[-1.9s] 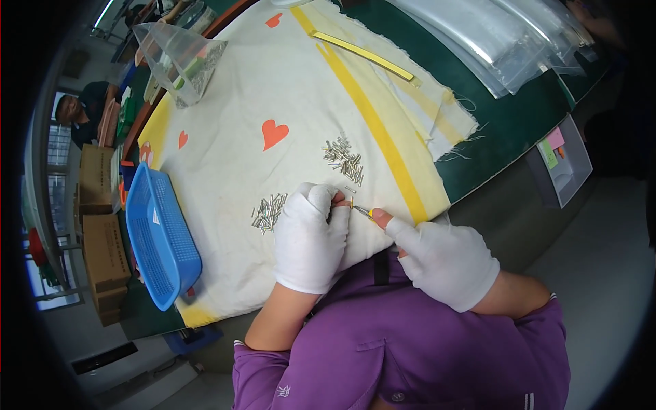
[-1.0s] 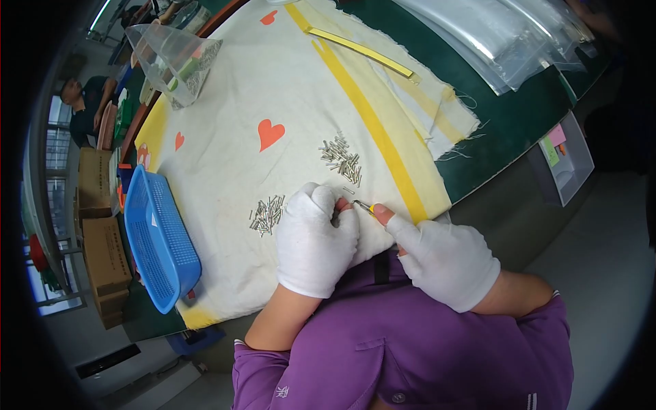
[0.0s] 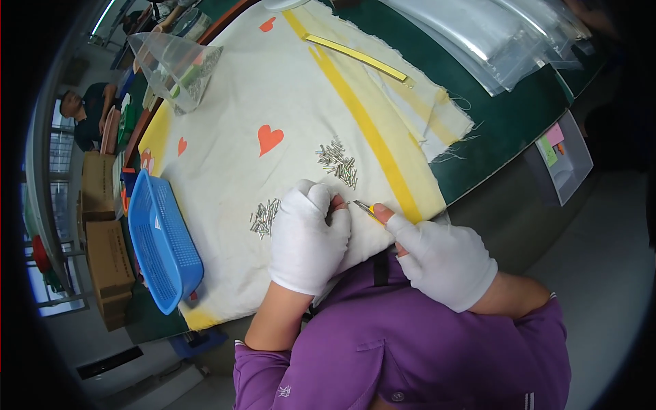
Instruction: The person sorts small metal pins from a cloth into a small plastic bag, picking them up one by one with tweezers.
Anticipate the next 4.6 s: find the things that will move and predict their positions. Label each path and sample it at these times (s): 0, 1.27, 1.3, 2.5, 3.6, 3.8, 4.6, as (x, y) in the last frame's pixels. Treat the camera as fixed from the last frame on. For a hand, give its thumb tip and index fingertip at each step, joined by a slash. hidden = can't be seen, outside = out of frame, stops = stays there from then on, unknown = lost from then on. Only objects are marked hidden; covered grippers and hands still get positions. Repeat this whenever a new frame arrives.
yellow and black utility knife: (373, 212) (363, 211) (363, 210) (399, 142) (374, 214) stops
left hand: (339, 206)/(334, 202) (338, 208)/(332, 208) (338, 209)/(332, 208) (334, 200)/(334, 185) (338, 213)/(333, 208) (338, 216)/(333, 211) (337, 207)/(335, 200)
right hand: (403, 249)/(382, 212) (402, 252)/(370, 212) (402, 251)/(371, 211) (410, 166)/(393, 118) (411, 250)/(380, 215) stops

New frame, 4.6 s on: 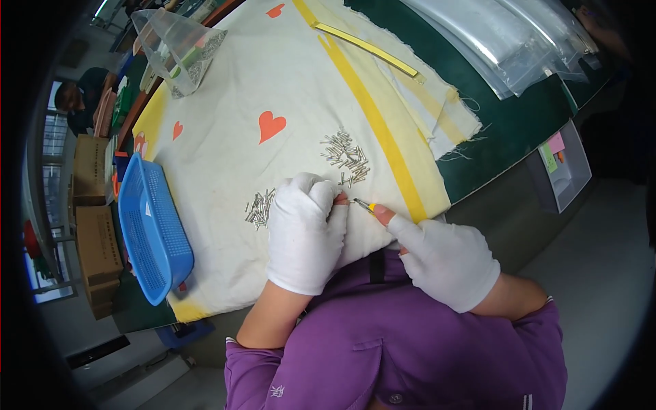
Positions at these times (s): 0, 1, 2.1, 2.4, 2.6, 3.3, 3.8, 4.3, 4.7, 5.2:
small metal pin: hidden hidden hidden (346, 201) (350, 201) (349, 201) (308, 194) hidden hidden hidden
left hand: (337, 201)/(336, 193) (340, 207)/(334, 206) (334, 181)/(329, 179) (336, 205)/(330, 204) (339, 205)/(335, 204) (338, 206)/(336, 204) (303, 207)/(297, 198) (332, 208)/(327, 207) (334, 210)/(328, 208) (334, 205)/(329, 201)

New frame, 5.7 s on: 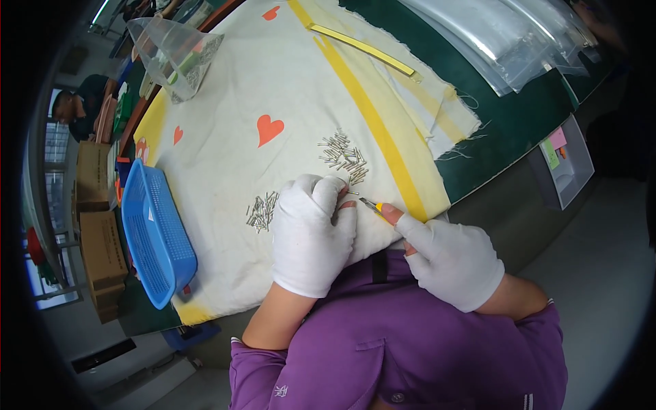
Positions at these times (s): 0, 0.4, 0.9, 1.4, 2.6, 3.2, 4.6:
yellow and black utility knife: (379, 208) (378, 208) (376, 207) (411, 180) (382, 208) (375, 210) (369, 216)
left hand: (342, 203)/(339, 194) (343, 205)/(338, 202) (347, 205)/(340, 202) (286, 208)/(277, 199) (327, 200)/(323, 200) (324, 206)/(316, 207) (340, 205)/(337, 199)
right hand: (412, 247)/(386, 210) (412, 246)/(386, 209) (414, 247)/(382, 209) (431, 212)/(408, 164) (412, 248)/(388, 205) (407, 251)/(382, 209) (409, 255)/(376, 218)

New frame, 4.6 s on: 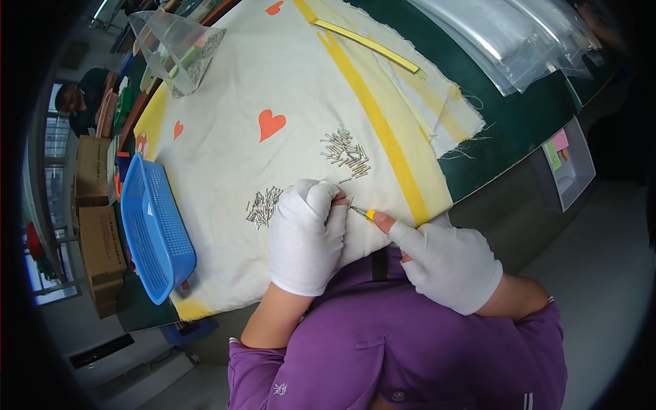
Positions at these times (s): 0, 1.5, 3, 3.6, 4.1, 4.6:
yellow and black utility knife: (370, 214) (394, 202) (384, 200) (393, 196) (382, 200) (382, 201)
left hand: (341, 202)/(338, 196) (292, 209)/(286, 204) (322, 207)/(316, 206) (350, 186)/(347, 182) (351, 198)/(348, 193) (348, 194)/(346, 190)
right hand: (409, 254)/(378, 216) (421, 242)/(400, 201) (414, 241)/(390, 201) (426, 237)/(402, 195) (413, 245)/(389, 200) (417, 242)/(391, 205)

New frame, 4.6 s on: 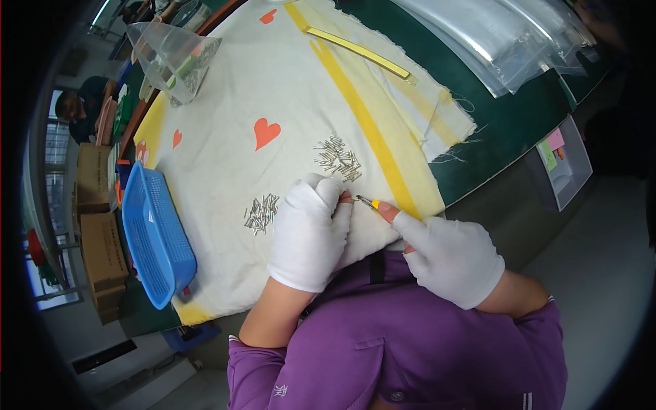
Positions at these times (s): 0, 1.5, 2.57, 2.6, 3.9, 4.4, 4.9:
yellow and black utility knife: (376, 205) (374, 206) (385, 204) (383, 204) (390, 199) (384, 200) (376, 203)
left hand: (343, 199)/(340, 195) (345, 200)/(339, 200) (338, 187)/(333, 183) (338, 188)/(332, 185) (297, 214)/(294, 211) (342, 192)/(340, 191) (342, 199)/(340, 196)
right hand: (411, 245)/(384, 209) (406, 248)/(383, 209) (414, 244)/(392, 203) (413, 244)/(391, 203) (422, 241)/(397, 201) (412, 244)/(390, 200) (409, 248)/(383, 205)

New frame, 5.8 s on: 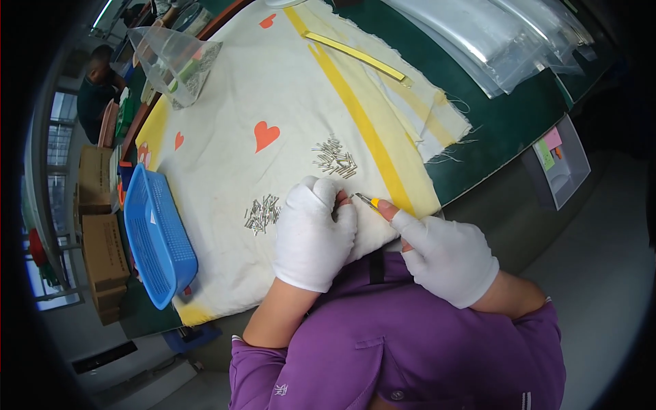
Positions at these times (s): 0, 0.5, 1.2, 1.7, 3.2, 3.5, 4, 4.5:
yellow and black utility knife: (376, 204) (373, 205) (371, 204) (371, 203) (375, 207) (371, 206) (394, 195) (384, 201)
left hand: (343, 202)/(338, 198) (341, 201)/(336, 200) (340, 200)/(336, 201) (343, 201)/(339, 200) (345, 203)/(339, 200) (344, 203)/(339, 202) (315, 201)/(313, 191) (339, 191)/(333, 189)
right hand: (411, 245)/(385, 206) (406, 247)/(381, 206) (406, 246)/(380, 206) (408, 246)/(377, 207) (407, 249)/(382, 208) (406, 247)/(381, 208) (427, 231)/(401, 192) (412, 239)/(389, 197)

